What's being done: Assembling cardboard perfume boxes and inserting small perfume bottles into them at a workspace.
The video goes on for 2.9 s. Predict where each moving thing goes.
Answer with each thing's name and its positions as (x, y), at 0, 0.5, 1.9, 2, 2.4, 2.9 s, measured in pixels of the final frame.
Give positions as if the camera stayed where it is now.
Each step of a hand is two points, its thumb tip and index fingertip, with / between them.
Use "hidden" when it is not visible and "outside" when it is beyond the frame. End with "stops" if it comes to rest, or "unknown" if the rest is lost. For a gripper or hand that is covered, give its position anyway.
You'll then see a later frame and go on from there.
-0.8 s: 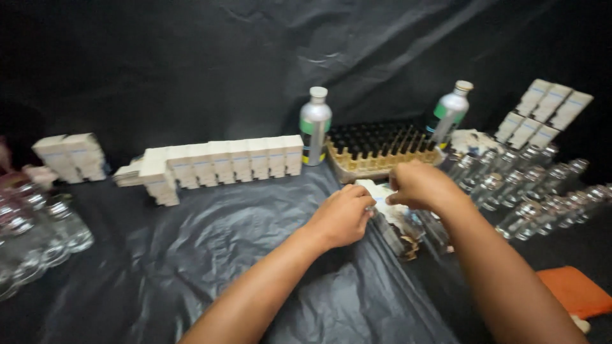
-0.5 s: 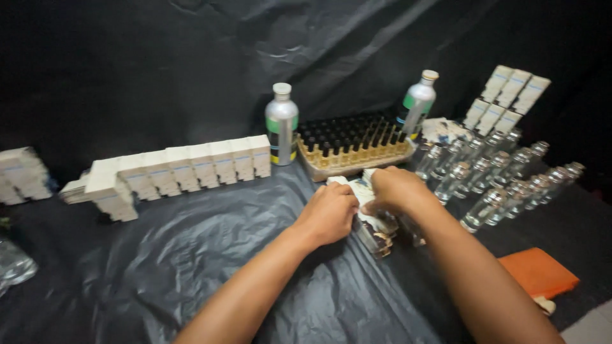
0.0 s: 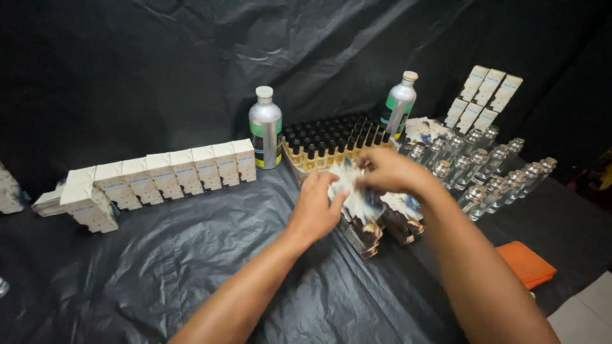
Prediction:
flat white and blue perfume box: (356, 196) (285, 185) (190, 206) (187, 205) (179, 204) (171, 206)
left hand: (346, 194)/(338, 181) (299, 152)/(294, 158) (200, 188)/(197, 170) (195, 184)/(192, 169) (182, 185)/(181, 169) (173, 184)/(175, 172)
right hand: (353, 187)/(357, 177) (278, 191)/(275, 146) (205, 176)/(216, 142) (202, 181)/(213, 143) (201, 211)/(198, 171) (192, 223)/(192, 185)

